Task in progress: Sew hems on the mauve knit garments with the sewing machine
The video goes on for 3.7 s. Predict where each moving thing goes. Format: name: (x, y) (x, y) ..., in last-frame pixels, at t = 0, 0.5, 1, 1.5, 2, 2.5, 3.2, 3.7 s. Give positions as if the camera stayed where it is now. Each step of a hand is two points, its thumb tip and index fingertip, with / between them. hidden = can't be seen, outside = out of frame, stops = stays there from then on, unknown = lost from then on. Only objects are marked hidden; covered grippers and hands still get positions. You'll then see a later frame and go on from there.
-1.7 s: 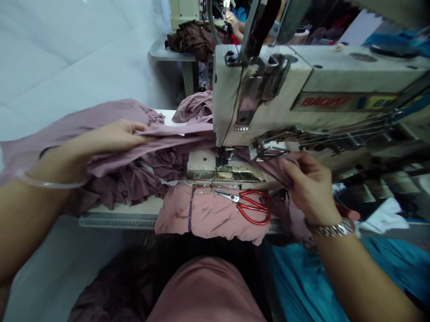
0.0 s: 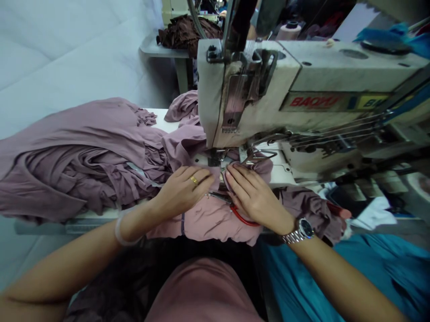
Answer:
left hand: (207, 186)/(214, 177) (204, 185)/(214, 173) (208, 187)/(215, 171) (204, 186)/(216, 172) (207, 181)/(215, 168) (208, 185)/(214, 179) (212, 178)/(214, 170) (212, 177)/(215, 168)
right hand: (231, 192)/(226, 174) (224, 186)/(220, 170) (219, 189)/(217, 173) (220, 190)/(217, 172) (220, 184)/(216, 169) (222, 187)/(217, 180) (222, 176)/(216, 165) (224, 177)/(216, 165)

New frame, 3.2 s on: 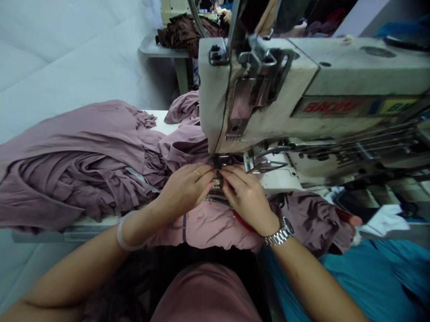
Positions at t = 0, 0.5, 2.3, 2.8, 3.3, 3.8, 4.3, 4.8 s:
mauve knit garment: (190, 146) (190, 146) (190, 113) hidden hidden hidden hidden hidden
mauve knit garment: hidden hidden (154, 138) (169, 144) (185, 151) (183, 153) (189, 155) (188, 155)
left hand: (214, 184)/(216, 175) (214, 183)/(217, 173) (146, 125)/(132, 128) unknown

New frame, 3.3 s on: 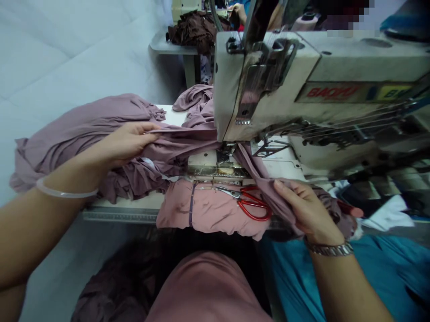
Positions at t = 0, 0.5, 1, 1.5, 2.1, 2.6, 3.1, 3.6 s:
right hand: (275, 185)/(271, 185) (290, 181)/(274, 166) (245, 184)/(237, 170) (232, 184)/(229, 167) (231, 185)/(227, 168) (227, 178)/(225, 160) (229, 175)/(224, 169) (230, 170)/(224, 161)

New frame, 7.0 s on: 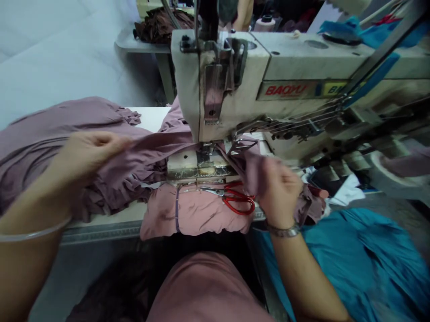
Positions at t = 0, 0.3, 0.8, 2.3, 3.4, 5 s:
mauve knit garment: (176, 140) (176, 141) (177, 141) (176, 139) (177, 136) (176, 106)
left hand: (132, 145)/(132, 154) (193, 177)/(205, 171) (196, 180)/(205, 168) (197, 178)/(203, 164) (205, 174)/(204, 164) (158, 130)/(167, 126)
right hand: (265, 165)/(254, 161) (230, 175)/(216, 163) (215, 184)/(210, 167) (208, 175)/(204, 162) (212, 169)/(205, 161) unknown

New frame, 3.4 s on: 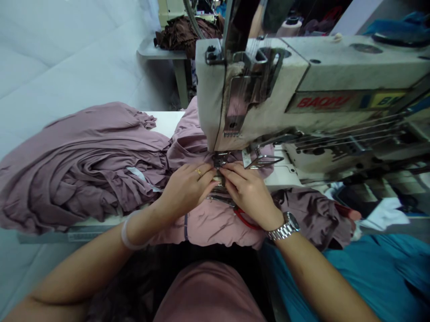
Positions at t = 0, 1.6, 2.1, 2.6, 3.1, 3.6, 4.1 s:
mauve knit garment: (191, 143) (193, 114) (193, 114) hidden hidden hidden hidden
mauve knit garment: hidden (184, 139) (184, 146) (187, 144) (190, 146) (189, 151) (190, 151)
left hand: (218, 183)/(217, 172) (172, 135)/(181, 131) (152, 140)/(155, 147) (168, 161)/(160, 164) (208, 190)/(219, 182) (208, 189)/(217, 176) (210, 190)/(217, 173)

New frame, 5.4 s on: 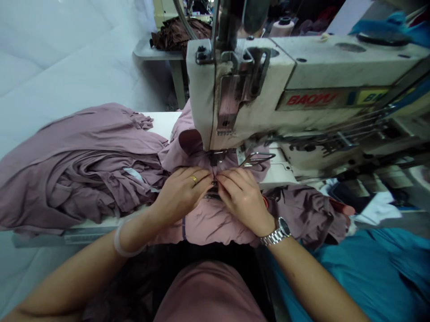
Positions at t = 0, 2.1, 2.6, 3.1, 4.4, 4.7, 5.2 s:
mauve knit garment: (187, 152) (191, 134) hidden hidden hidden hidden hidden
mauve knit garment: hidden (149, 145) (162, 145) (179, 145) (188, 149) stops
left hand: (211, 186)/(214, 178) (137, 145)/(139, 144) unknown

